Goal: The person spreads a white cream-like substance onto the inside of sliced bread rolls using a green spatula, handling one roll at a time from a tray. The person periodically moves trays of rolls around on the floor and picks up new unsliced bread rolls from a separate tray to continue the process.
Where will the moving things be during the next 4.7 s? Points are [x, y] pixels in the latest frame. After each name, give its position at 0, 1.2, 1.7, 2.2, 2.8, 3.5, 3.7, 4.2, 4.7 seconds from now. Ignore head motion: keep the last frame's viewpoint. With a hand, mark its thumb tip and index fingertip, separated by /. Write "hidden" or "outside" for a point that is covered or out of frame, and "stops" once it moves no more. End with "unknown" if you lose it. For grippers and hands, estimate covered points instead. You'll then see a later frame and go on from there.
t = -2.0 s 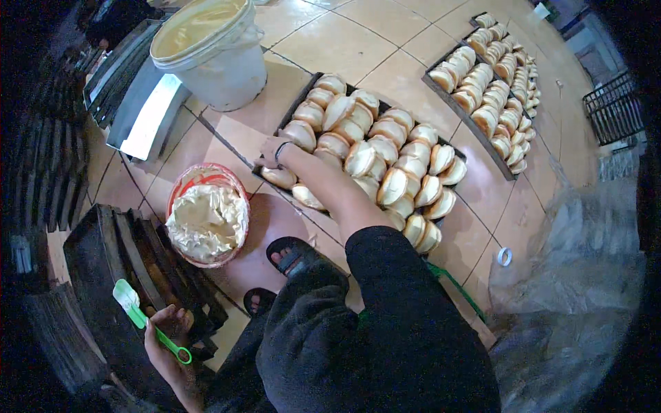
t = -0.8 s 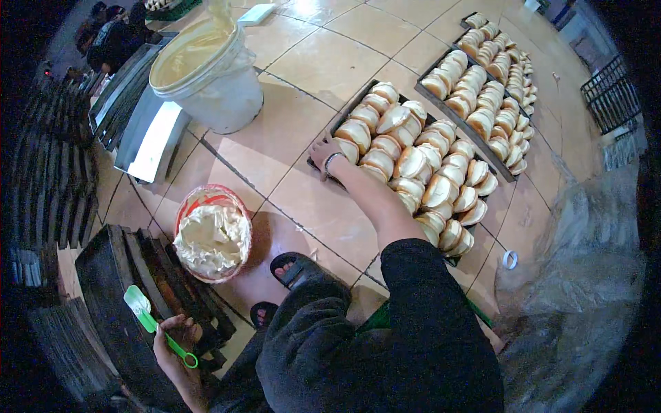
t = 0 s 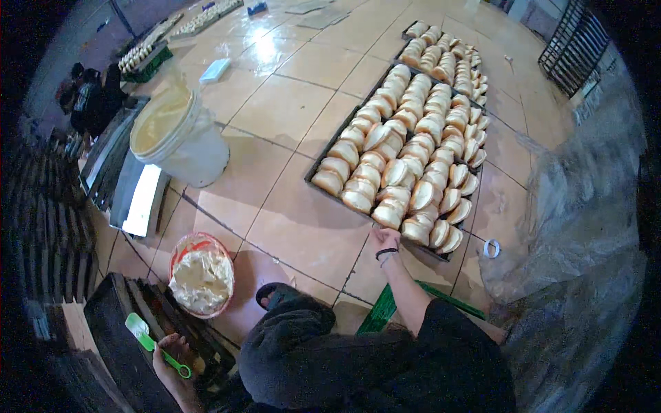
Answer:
green spatula: [151, 344] outside [139, 359] [205, 289] [214, 261] [243, 246] [310, 195] [348, 197] [334, 200]
tray of cream-filled rolls: [405, 176] [447, 95] stops
empty black baking tray: [119, 346] [119, 346] [119, 346] [141, 394] outside outside outside outside hidden
left hand: [154, 343]/[169, 339] outside [152, 364]/[158, 339] outside outside outside outside outside outside
right hand: [382, 232]/[381, 232] [380, 176]/[372, 171] [184, 374]/[170, 369] [213, 294]/[238, 308] [204, 268]/[228, 287] [234, 258]/[257, 271] [282, 217]/[296, 230] [325, 223]/[339, 234] [326, 227]/[339, 233]

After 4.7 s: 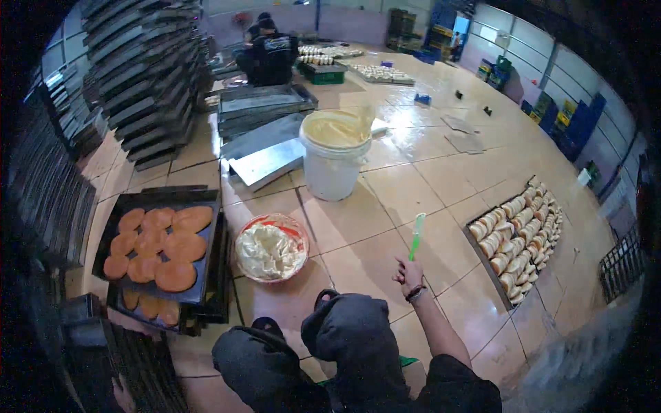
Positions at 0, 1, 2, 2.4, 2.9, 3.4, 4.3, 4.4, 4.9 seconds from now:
green spatula: [415, 242] [430, 237] [490, 332] [481, 319] [405, 232] [453, 211] [434, 242] [455, 245] [448, 195]
black tray of flat rolls: [157, 246] [184, 220] [437, 275] [414, 283] [423, 276] stops
oval bread roll: hidden hidden [406, 253] [406, 253] [406, 253] [406, 253] [409, 268] [414, 268] [428, 195]
oval bread roll: hidden hidden [415, 245] [415, 245] [415, 245] [415, 245] [413, 261] [433, 252] [405, 263]
oval bread roll: hidden hidden [436, 231] [436, 231] [411, 242] [435, 222] [444, 285] stops
left hand: [119, 376]/[110, 373] [163, 266]/[166, 260] [408, 284]/[408, 284] [391, 304]/[385, 301] [407, 279]/[410, 264] unknown
right hand: [400, 255]/[405, 262] [405, 246]/[404, 251] [471, 338]/[472, 337] [474, 316]/[477, 321] [412, 235]/[413, 234] [448, 213]/[448, 221] [429, 244]/[427, 254] [448, 239]/[441, 253] [426, 203]/[419, 200]

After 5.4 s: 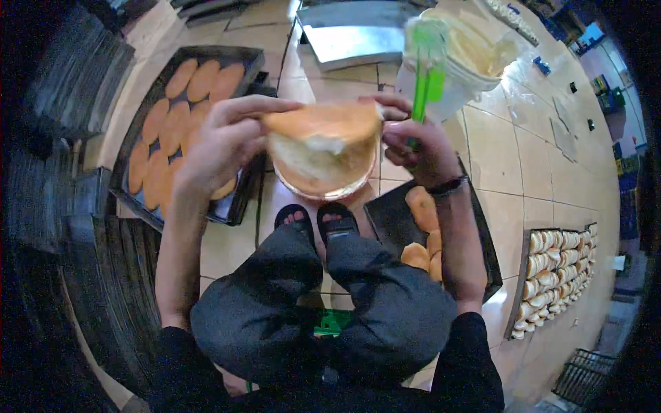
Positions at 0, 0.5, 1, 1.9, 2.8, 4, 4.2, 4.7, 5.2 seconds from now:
green spatula: [423, 88] [345, 126] [337, 144] [322, 148] [342, 155] [376, 174] [342, 178] [418, 152] [473, 170]
oval bread roll: [322, 142] [242, 160] [245, 181] [287, 165] [246, 144] [318, 171] [301, 152] [395, 165] [459, 172]
left hand: [269, 130]/[292, 106] [232, 186]/[243, 159] [228, 187]/[245, 171] [252, 162]/[285, 147] [280, 156]/[249, 120] [297, 167]/[304, 160] [297, 145]/[301, 140] [350, 190]/[345, 160] [256, 229]/[253, 208]
right hand: [396, 126]/[376, 107] [363, 134]/[364, 134] [350, 143]/[346, 142] [367, 151]/[338, 135] [359, 177]/[354, 167] [392, 199]/[381, 173] [378, 201]/[365, 182] [390, 182]/[415, 172] [455, 180]/[470, 180]

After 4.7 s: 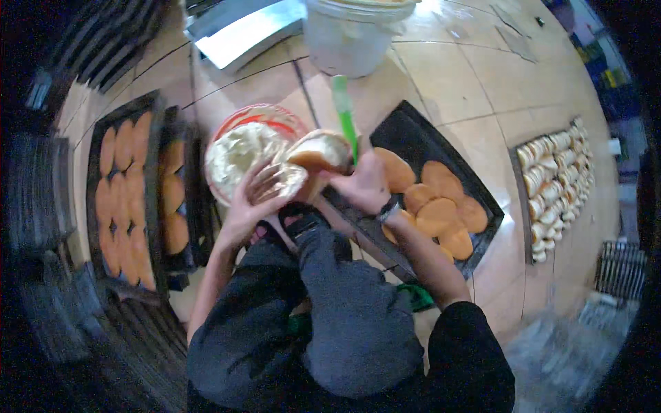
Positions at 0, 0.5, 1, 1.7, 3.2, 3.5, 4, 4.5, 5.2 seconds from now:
green spatula: [346, 122] [431, 110] [391, 140] [438, 75] [278, 162] [268, 139] [235, 141] [224, 155] [250, 171]
oval bread roll: [320, 152] [414, 118] stops
oval bread roll: [393, 170] [393, 170] [385, 183] [274, 202] [174, 254] [177, 250] [185, 230] [168, 228] [140, 225]
left hand: [281, 199]/[269, 166] [220, 266]/[212, 245] [232, 260]/[224, 238] [252, 189]/[252, 153] [167, 266]/[170, 247] [167, 268]/[170, 248] [169, 244]/[185, 214] [169, 227]/[179, 200] [169, 219]/[153, 197]
right hand: [326, 169]/[352, 145] [414, 127]/[431, 122] [388, 152]/[394, 161] [368, 79]/[349, 94] [278, 161]/[286, 159] [269, 145]/[273, 148] [250, 154]/[233, 142] [277, 125]/[231, 132] [276, 192]/[266, 176]

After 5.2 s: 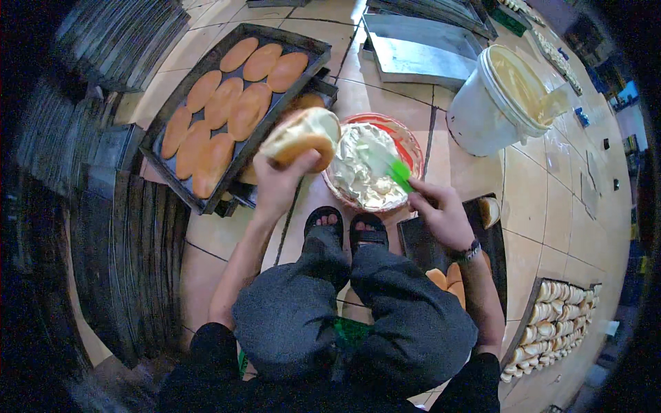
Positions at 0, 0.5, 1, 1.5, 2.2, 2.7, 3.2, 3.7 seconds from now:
green spatula: [397, 170] [356, 189] [411, 225] [389, 214] [493, 215] [491, 214] [476, 281] [496, 207]
oval bread roll: [302, 139] [321, 148] [328, 165] [354, 163] [485, 216] stops
oval bread roll: hidden hidden [462, 298] [462, 298] [462, 298] [462, 298] [463, 304] [441, 164]
left hand: [313, 156]/[304, 127] [322, 163]/[320, 131] [307, 157]/[320, 151] [342, 155]/[347, 147] [361, 215]/[365, 185] [287, 222]/[288, 201] [319, 204]/[323, 182] [414, 176]/[411, 155]
right hand: [409, 199]/[405, 182] [402, 216]/[387, 198] [422, 247]/[420, 228] [422, 231]/[415, 211] [462, 222]/[481, 222] [470, 220]/[486, 223] [458, 291]/[471, 296] [472, 208]/[478, 228]

